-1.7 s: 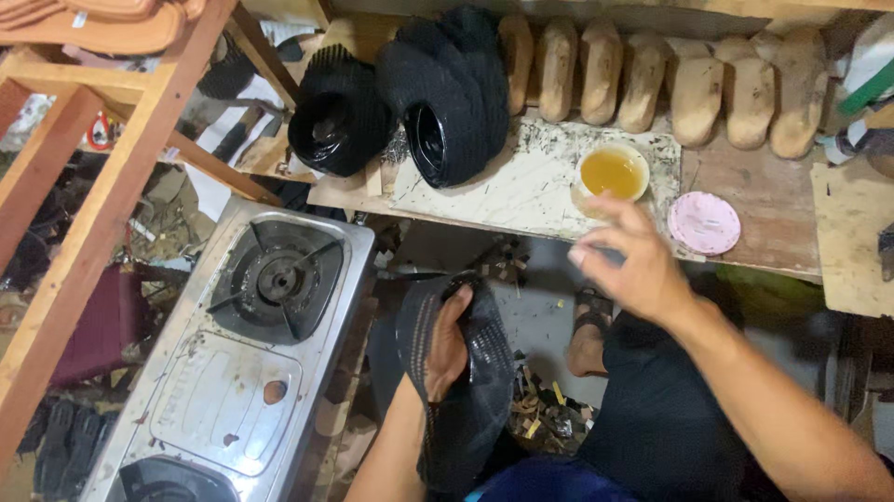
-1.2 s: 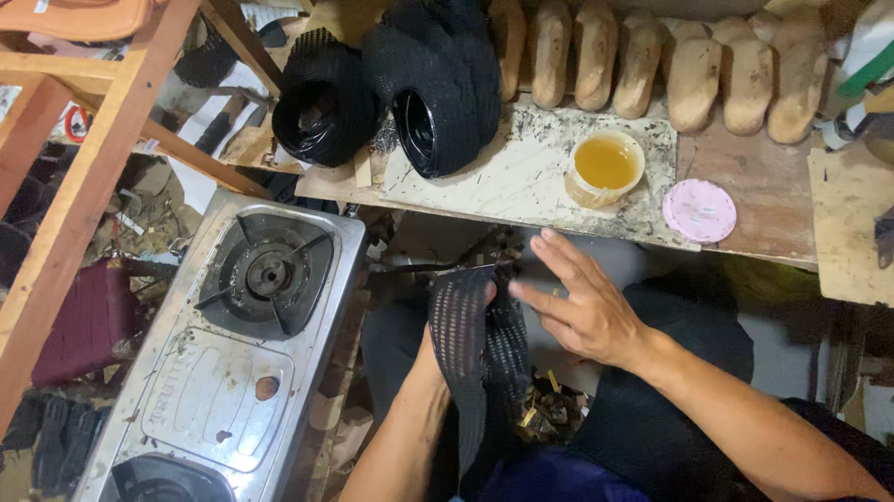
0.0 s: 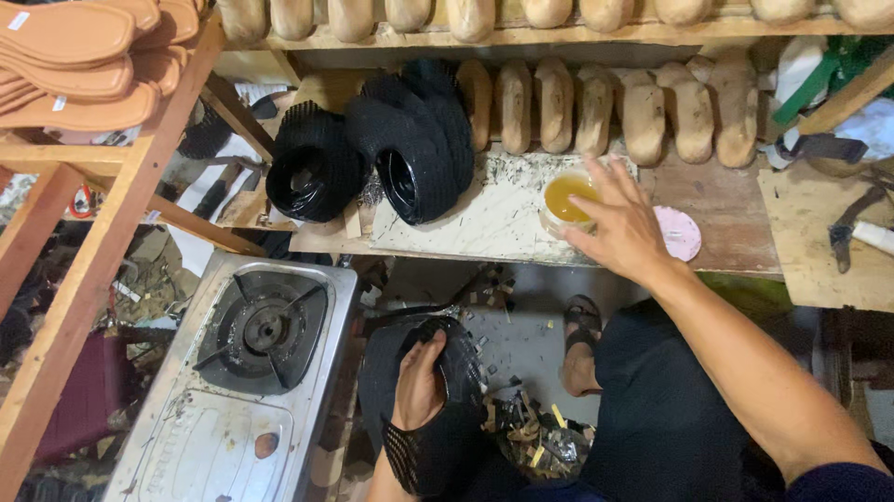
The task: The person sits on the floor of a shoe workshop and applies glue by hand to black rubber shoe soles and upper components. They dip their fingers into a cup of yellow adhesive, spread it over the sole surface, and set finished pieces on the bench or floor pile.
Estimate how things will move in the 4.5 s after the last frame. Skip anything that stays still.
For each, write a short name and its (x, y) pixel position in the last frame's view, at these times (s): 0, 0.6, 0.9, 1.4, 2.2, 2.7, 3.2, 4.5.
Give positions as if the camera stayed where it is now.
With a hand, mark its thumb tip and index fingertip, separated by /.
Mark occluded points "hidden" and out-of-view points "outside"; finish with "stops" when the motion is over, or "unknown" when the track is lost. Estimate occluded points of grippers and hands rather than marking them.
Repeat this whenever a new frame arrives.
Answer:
black mesh shoe upper: (433, 397) (469, 391) (463, 394) (464, 382) (444, 382) (457, 382) (449, 378) (446, 386)
left hand: (455, 340)/(460, 327) (482, 327)/(495, 329) (470, 327)/(478, 323) (454, 316)/(456, 320) (465, 349)/(480, 342) (482, 344)/(497, 341) (474, 332)/(487, 330) (471, 354)/(484, 361)
right hand: (564, 232)/(571, 199) (529, 351)/(504, 326) (549, 355)/(515, 344) (520, 358)/(504, 304) (550, 323)/(545, 303) (544, 368)/(513, 351) (549, 369)/(518, 353) (561, 238)/(575, 175)

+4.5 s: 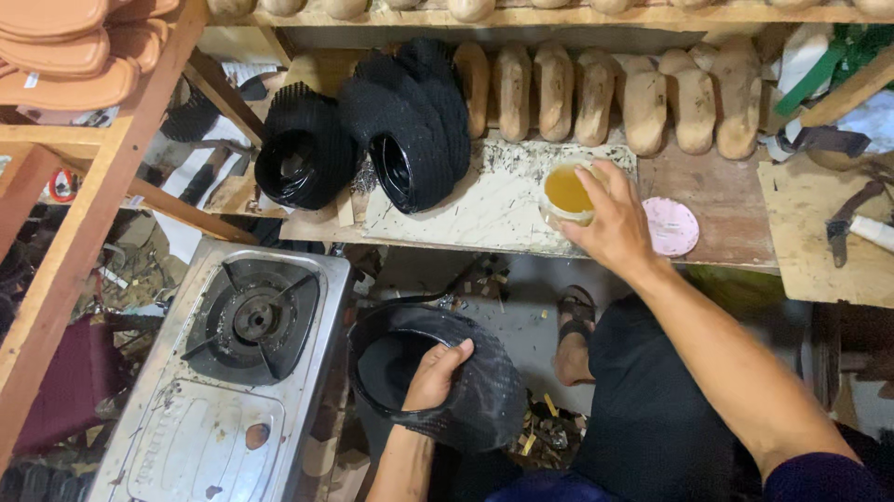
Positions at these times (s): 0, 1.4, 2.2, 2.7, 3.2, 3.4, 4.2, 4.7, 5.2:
black mesh shoe upper: (440, 376) (437, 374) (442, 367) (426, 383) (436, 384) (438, 389) (430, 386) (455, 386) (466, 390)
left hand: (465, 345)/(478, 352) (470, 339)/(487, 347) (486, 360)/(499, 348) (470, 359)/(482, 354) (488, 368)/(505, 353) (489, 377)/(504, 359) (420, 329)/(428, 326) (461, 341)/(466, 319) (481, 354)/(493, 325)
right hand: (558, 229)/(573, 165) (544, 364)/(520, 354) (529, 349)/(512, 304) (568, 227)/(575, 210) (546, 345)/(518, 326) (545, 355)/(508, 338) (554, 222)/(564, 179) (537, 316)/(531, 288) (535, 313)/(498, 303)

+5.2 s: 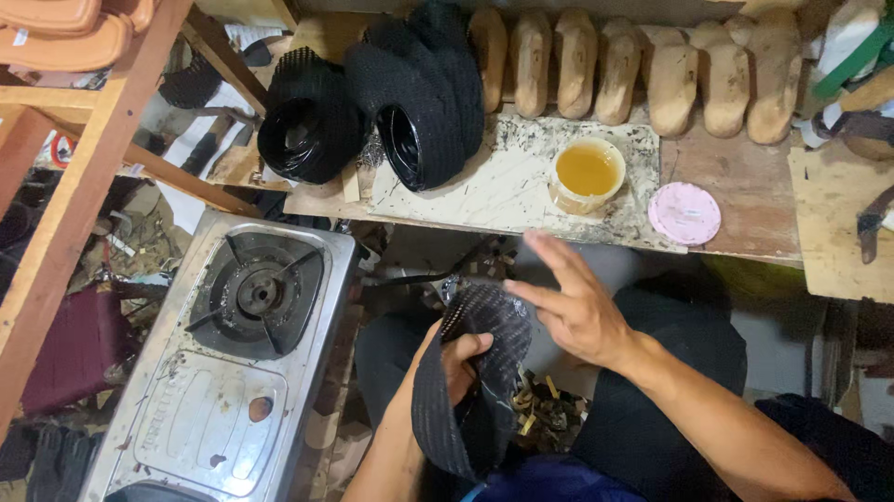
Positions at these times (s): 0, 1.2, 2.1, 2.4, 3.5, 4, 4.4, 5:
black mesh shoe upper: (469, 374) (469, 370) (460, 356) (471, 358) (467, 348) (467, 354) (472, 357) (474, 361)
left hand: (486, 339)/(500, 310) (483, 329)/(492, 309) (466, 321)/(459, 298) (484, 324)/(481, 296) (470, 311)/(465, 287) (476, 320)/(469, 323) (486, 324)/(489, 315) (491, 333)/(489, 314)
right hand: (543, 299)/(506, 287) (548, 303)/(517, 278) (571, 229)/(581, 224) (532, 317)/(509, 292) (517, 335)/(508, 287) (568, 206)/(587, 169) (548, 308)/(541, 279) (547, 314)/(519, 304)

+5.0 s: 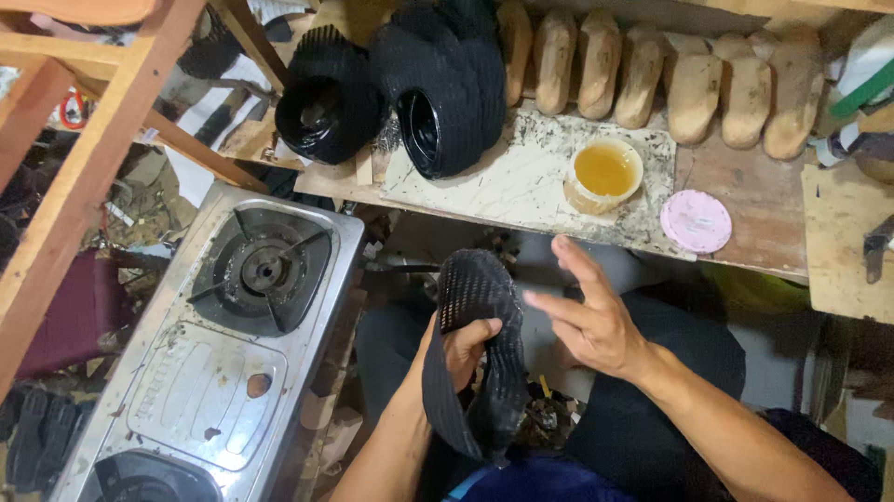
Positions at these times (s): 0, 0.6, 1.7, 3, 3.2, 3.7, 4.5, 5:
black mesh shoe upper: (476, 351) (477, 338) (475, 344) (463, 339) (469, 337) (485, 332) (460, 345) (458, 320)
left hand: (495, 325)/(494, 306) (484, 300)/(482, 294) (497, 316)/(492, 342) (485, 316)/(485, 340) (490, 313)/(498, 332) (502, 310)/(512, 320) (483, 316)/(471, 303) (486, 313)/(501, 317)
right hand: (553, 311)/(526, 298) (538, 330)/(527, 300) (536, 348)/(520, 316) (593, 208)/(607, 185) (573, 277)/(571, 263) (552, 338)/(529, 316) (585, 208)/(599, 171) (558, 310)/(556, 286)

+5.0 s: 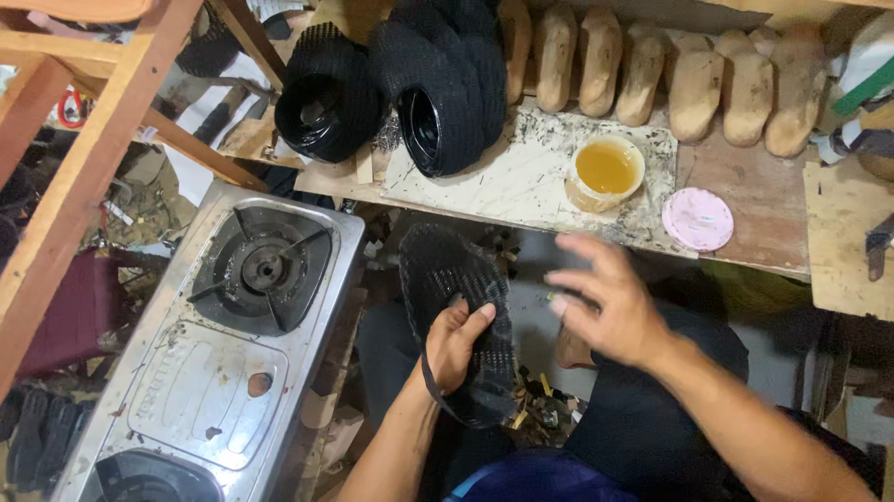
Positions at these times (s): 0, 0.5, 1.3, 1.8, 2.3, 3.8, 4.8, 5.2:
black mesh shoe upper: (458, 318) (466, 325) (482, 361) (423, 302) (473, 320) (468, 365) (501, 355) (436, 395)
left hand: (487, 311)/(502, 316) (500, 313)/(511, 309) (486, 322)/(497, 308) (477, 314)/(487, 314) (480, 308)/(493, 307) (501, 307)/(503, 311) (512, 339)/(525, 323) (498, 328)/(515, 312)
right hand: (559, 308)/(557, 284) (556, 342)/(525, 330) (544, 310)/(537, 265) (590, 214)/(604, 186) (530, 358)/(505, 326) (548, 346)/(514, 327) (573, 320)/(551, 311) (523, 412)/(562, 327)

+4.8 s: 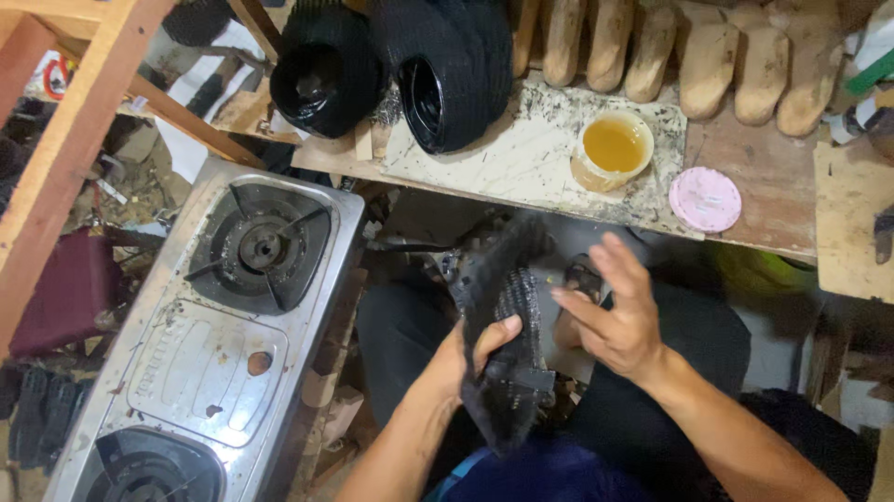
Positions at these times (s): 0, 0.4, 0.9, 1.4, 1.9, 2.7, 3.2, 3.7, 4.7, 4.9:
black mesh shoe upper: (503, 335) (437, 374) (560, 291) (742, 389) (695, 354) (703, 349) (696, 339) (701, 337) hidden hidden
black mesh shoe upper: (433, 78) (433, 78) (433, 78) (433, 78) (433, 78) (433, 78) (433, 78) (433, 78) (461, 57) (453, 77)
left hand: (514, 319)/(527, 303) (499, 307)/(517, 292) (495, 330)/(510, 313) (523, 342)/(533, 330) (499, 327)/(511, 310) (493, 322)/(494, 310) (500, 321)/(500, 309) (489, 287)/(485, 272) (447, 115)/(447, 114) (407, 134)/(409, 124)
right hand: (575, 300)/(554, 290) (524, 391)/(564, 308) (650, 370)/(728, 333) (753, 413)/(826, 412) (677, 349)/(742, 389) (664, 325)/(710, 298) (640, 324)/(691, 299) (636, 346)/(687, 318) unknown

